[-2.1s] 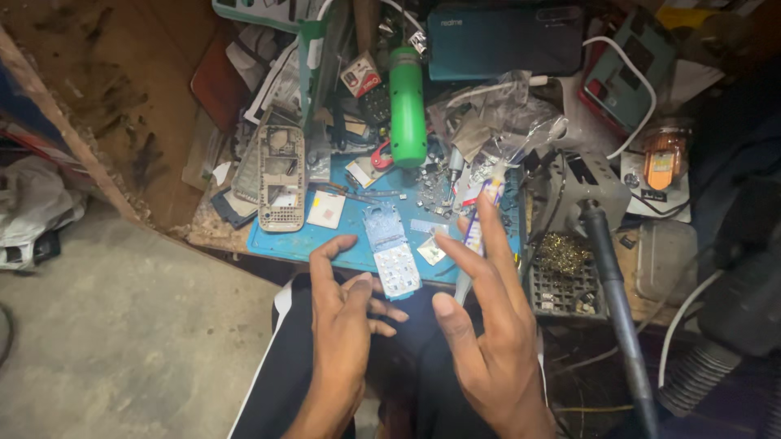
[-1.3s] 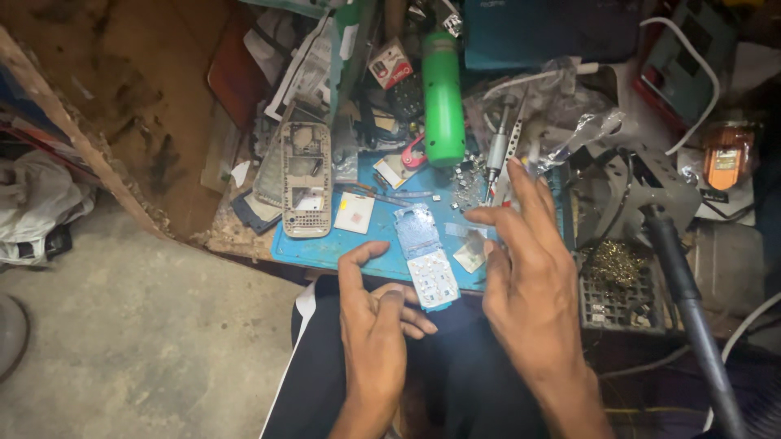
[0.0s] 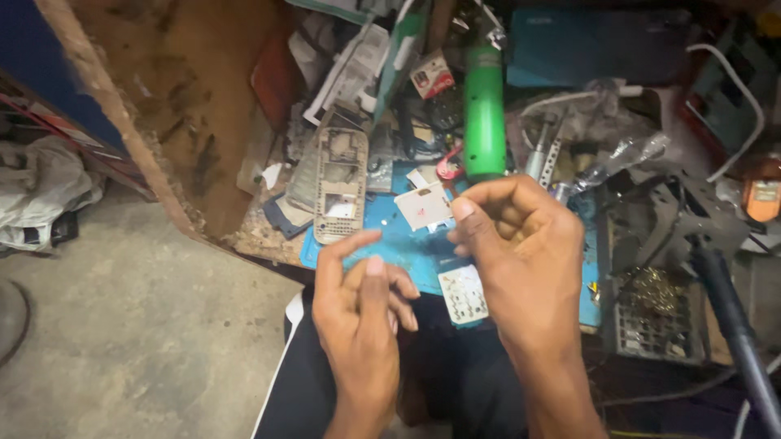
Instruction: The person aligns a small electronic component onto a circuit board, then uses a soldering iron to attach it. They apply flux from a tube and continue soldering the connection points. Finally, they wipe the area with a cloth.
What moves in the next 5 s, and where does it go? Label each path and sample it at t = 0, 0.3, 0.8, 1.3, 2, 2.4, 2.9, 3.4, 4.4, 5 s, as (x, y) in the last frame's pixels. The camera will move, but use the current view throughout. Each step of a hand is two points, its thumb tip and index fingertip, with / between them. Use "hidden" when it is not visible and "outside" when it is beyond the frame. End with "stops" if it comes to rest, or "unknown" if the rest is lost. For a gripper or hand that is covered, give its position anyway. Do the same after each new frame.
small LCD screen with orange ribbon: (423, 206) (481, 190) (455, 196) (456, 228) (458, 221) (460, 217) (457, 225) (454, 225) (451, 218) (449, 227)
left hand: (375, 260)/(377, 237) (447, 166)/(468, 177) (454, 197)/(458, 164) (453, 221)/(450, 189) (431, 197)/(430, 175) (453, 213)/(441, 183) (452, 218)/(449, 203) (441, 200)/(439, 193) (452, 215)/(449, 187) (438, 210)/(441, 194)
right hand: (459, 205)/(460, 202) (518, 196)/(518, 188) (521, 200)/(513, 194) (484, 228)/(477, 207) (488, 217)/(486, 200) (489, 217)/(486, 201) (489, 221)/(481, 204) (487, 223)/(479, 206) (463, 235)/(465, 178) (476, 225)/(469, 188)

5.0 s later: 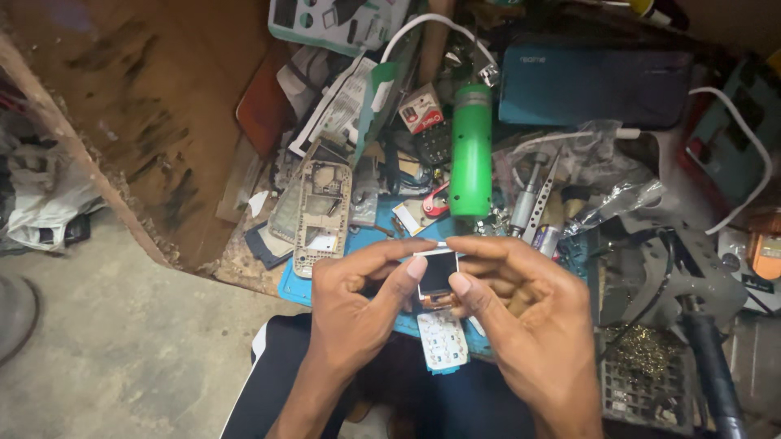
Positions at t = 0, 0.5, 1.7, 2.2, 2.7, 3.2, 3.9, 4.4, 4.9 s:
small LCD screen with orange ribbon: (437, 273) (434, 268) (458, 254) (444, 262) (438, 267) (435, 278) (436, 291) (442, 302) (443, 325)
left hand: (420, 263)/(426, 244) (424, 267)/(424, 242) (395, 248)/(405, 233) (399, 248)/(407, 231) (420, 260)/(418, 241) (420, 272)/(423, 256) (390, 276)/(395, 258) (400, 339)/(387, 306) (405, 346)/(395, 304)
right hand: (455, 283)/(452, 243) (454, 277)/(450, 239) (474, 258)/(479, 223) (457, 267)/(460, 232) (450, 272)/(449, 237) (449, 280)/(447, 252) (457, 302)/(452, 286) (473, 324)/(463, 305) (470, 354)/(469, 337)

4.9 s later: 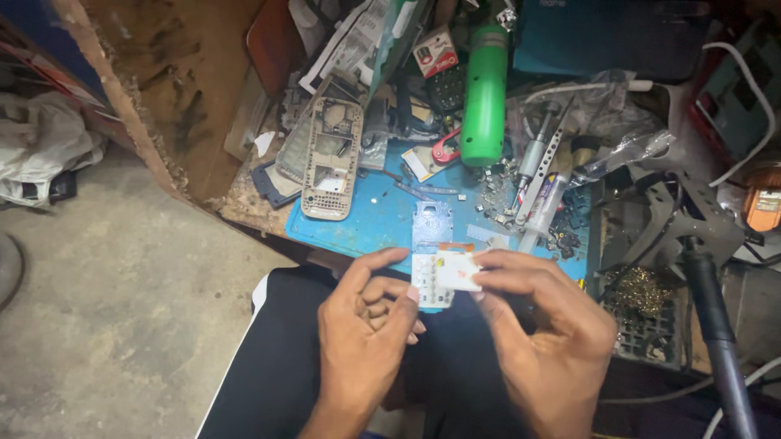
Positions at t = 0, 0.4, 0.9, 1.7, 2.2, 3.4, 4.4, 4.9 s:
small LCD screen with orange ribbon: (458, 270) (420, 278) (417, 272) (415, 276) (410, 269) (400, 269) (392, 266) (389, 263)
blue phone circuit board with white keypad: (431, 254) (427, 250) (425, 250) (424, 250) (420, 248) (414, 246) (410, 252) (409, 251)
left hand: (415, 294)/(405, 254) (396, 284)/(401, 251) (408, 285)/(401, 257) (407, 288)/(399, 256) (416, 292)/(398, 247) (418, 296)/(385, 251) (402, 298)/(383, 245) (393, 293)/(374, 238)
right hand: (484, 298)/(486, 279) (440, 309)/(446, 293) (433, 298)/(435, 284) (436, 305)/(441, 282) (428, 300)/(444, 258) (436, 293)/(432, 252) (451, 278)/(467, 225) (446, 282)/(469, 235)

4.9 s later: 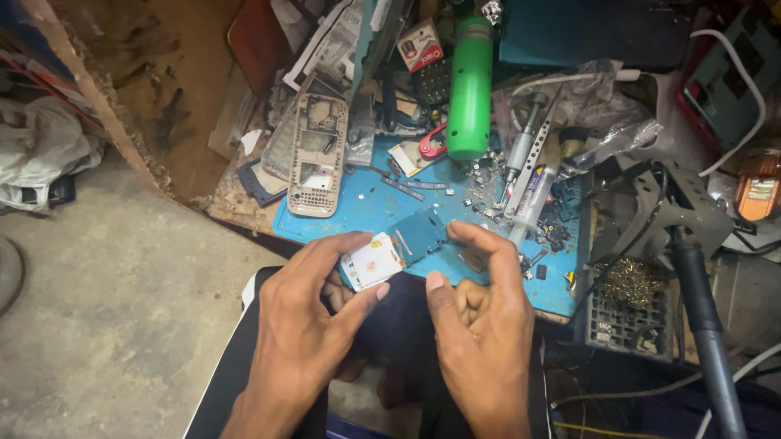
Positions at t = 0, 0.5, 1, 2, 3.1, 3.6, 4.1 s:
small LCD screen with orange ribbon: (376, 260) (402, 242) (411, 243) (424, 235) stops
blue phone circuit board with white keypad: (395, 248) (425, 244) (434, 246) (444, 243) stops
dark-handled soldering iron: (705, 327) (705, 327) (705, 327) (705, 327) (705, 327) (710, 335) (643, 363)
left hand: (380, 290)/(361, 235) (377, 264)/(393, 215) (398, 265)/(400, 207) (422, 264)/(427, 241) (421, 264)/(423, 245) (425, 261)/(426, 246) (429, 261)/(427, 245)
right hand: (434, 278)/(457, 230) (458, 303)/(484, 252) (484, 308)/(511, 276) (485, 312)/(490, 294) (659, 400)/(732, 355) (698, 350)/(727, 315) (685, 394)/(595, 389)

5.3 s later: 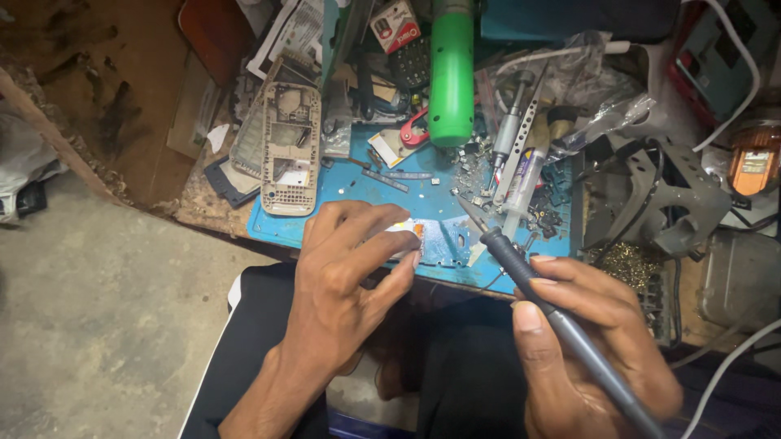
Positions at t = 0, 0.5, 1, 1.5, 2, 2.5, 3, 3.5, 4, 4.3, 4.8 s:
small LCD screen with orange ribbon: (404, 232) (400, 247) stops
dark-handled soldering iron: (558, 320) (555, 329) (537, 335) (535, 336) (527, 337) (526, 344) (521, 345) (529, 351) (518, 355) stops
left hand: (415, 259)/(410, 240) (413, 258)/(407, 225) stops
right hand: (526, 300)/(545, 283) (518, 311)/(538, 293) (499, 315)/(514, 300) (499, 313)/(513, 302) (491, 315)/(506, 302) (491, 322)/(507, 314) (487, 321)/(502, 313) (500, 335)/(514, 327) (487, 336)/(499, 328) (486, 336)/(500, 328) (493, 345)/(506, 334)

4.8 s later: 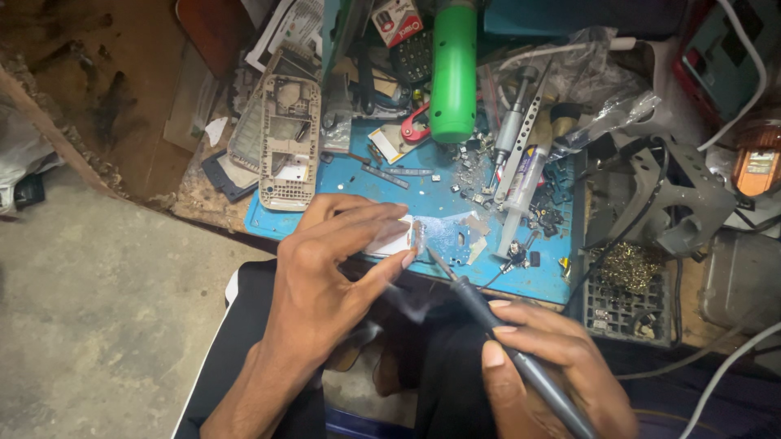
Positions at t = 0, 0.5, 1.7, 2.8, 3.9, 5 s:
left hand: (406, 256)/(403, 223) (408, 259)/(399, 224) (405, 260)/(399, 218) (409, 262)/(398, 214) (407, 259)/(401, 211) (384, 267)/(375, 212)
right hand: (491, 343)/(504, 332) (484, 351)/(497, 340) (496, 351)/(510, 341) (488, 343)/(503, 335) (482, 331)/(498, 317) (501, 337)/(521, 325)

